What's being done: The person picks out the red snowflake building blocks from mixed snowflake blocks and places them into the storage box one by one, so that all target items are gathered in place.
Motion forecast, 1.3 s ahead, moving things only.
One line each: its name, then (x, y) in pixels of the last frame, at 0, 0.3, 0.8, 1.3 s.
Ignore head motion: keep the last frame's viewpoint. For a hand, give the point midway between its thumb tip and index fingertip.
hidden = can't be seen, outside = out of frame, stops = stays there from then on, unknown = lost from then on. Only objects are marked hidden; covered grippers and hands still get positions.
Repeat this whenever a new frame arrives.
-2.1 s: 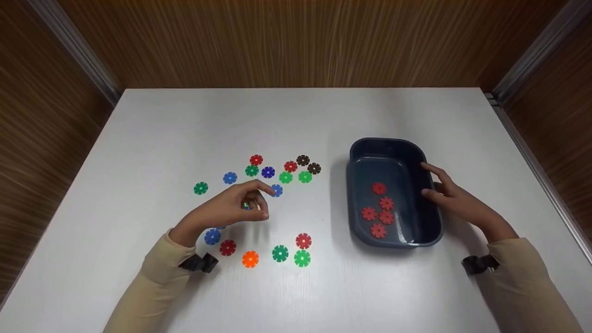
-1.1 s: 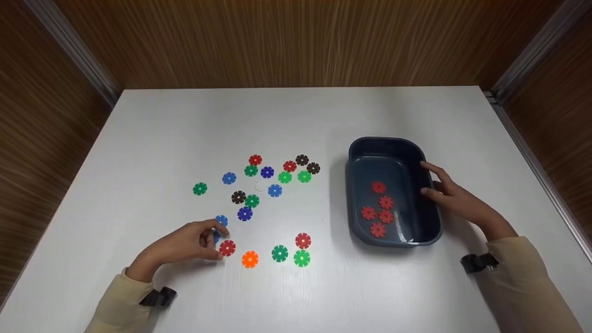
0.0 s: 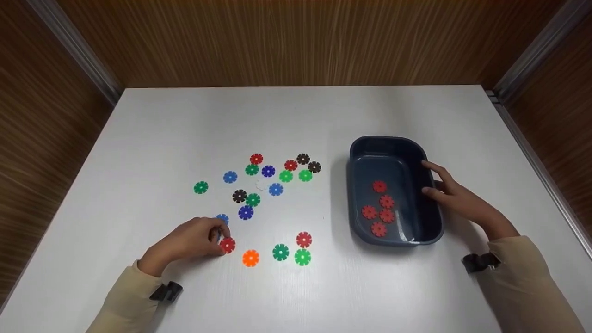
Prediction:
red snowflake block: (228, 245) (230, 243) (248, 208) (291, 190)
left hand: (231, 244) (234, 240) (257, 209) (300, 190)

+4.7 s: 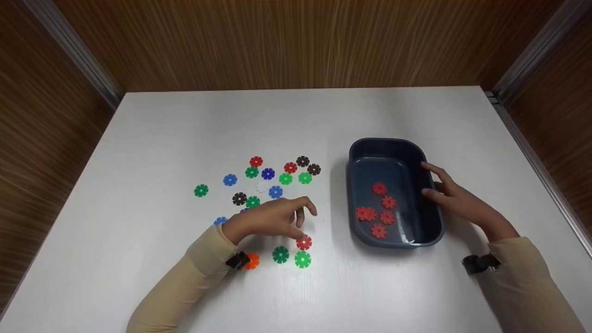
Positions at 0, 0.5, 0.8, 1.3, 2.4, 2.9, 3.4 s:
red snowflake block: (303, 242) (303, 242) (303, 242) (302, 243) (310, 222) (335, 199) (366, 193)
left hand: (315, 224) (308, 238) (307, 240) (307, 244) (317, 219) (341, 197) (371, 192)

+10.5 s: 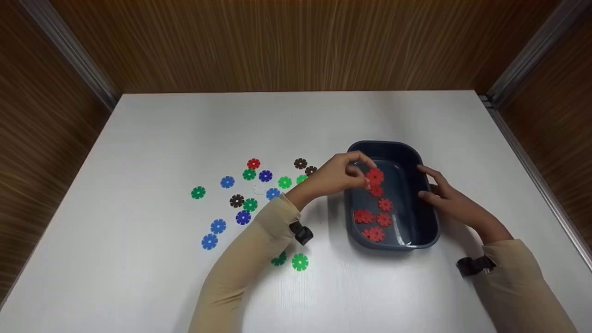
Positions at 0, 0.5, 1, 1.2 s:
red snowflake block: (375, 177) (368, 188) stops
left hand: (376, 174) (376, 179) (370, 176) (362, 170)

